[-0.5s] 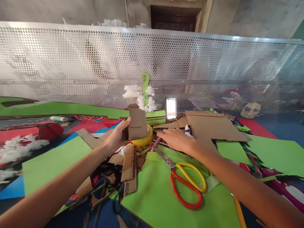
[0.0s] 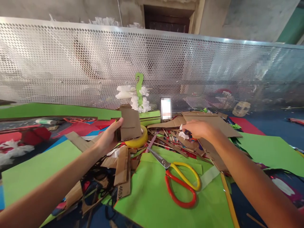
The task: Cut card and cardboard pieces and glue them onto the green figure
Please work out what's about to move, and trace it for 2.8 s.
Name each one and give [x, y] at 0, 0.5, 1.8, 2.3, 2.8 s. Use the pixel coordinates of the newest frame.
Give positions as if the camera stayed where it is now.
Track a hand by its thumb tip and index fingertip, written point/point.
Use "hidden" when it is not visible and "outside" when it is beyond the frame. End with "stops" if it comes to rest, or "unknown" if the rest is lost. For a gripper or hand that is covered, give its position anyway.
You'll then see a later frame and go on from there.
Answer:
long green figure with brown cardboard base: [129, 123] [130, 123] [131, 123] [132, 124] [135, 128]
blue hot glue gun: [188, 134] [188, 134] [176, 124] [173, 125] [167, 127]
left hand: [124, 118]/[132, 120] [125, 118]/[133, 121] [126, 118]/[134, 121] [123, 118]/[133, 118] [125, 124]/[138, 121]
right hand: [195, 135]/[185, 134] [204, 137]/[196, 132] [175, 130]/[176, 125] [170, 130]/[171, 126] [167, 138]/[168, 132]

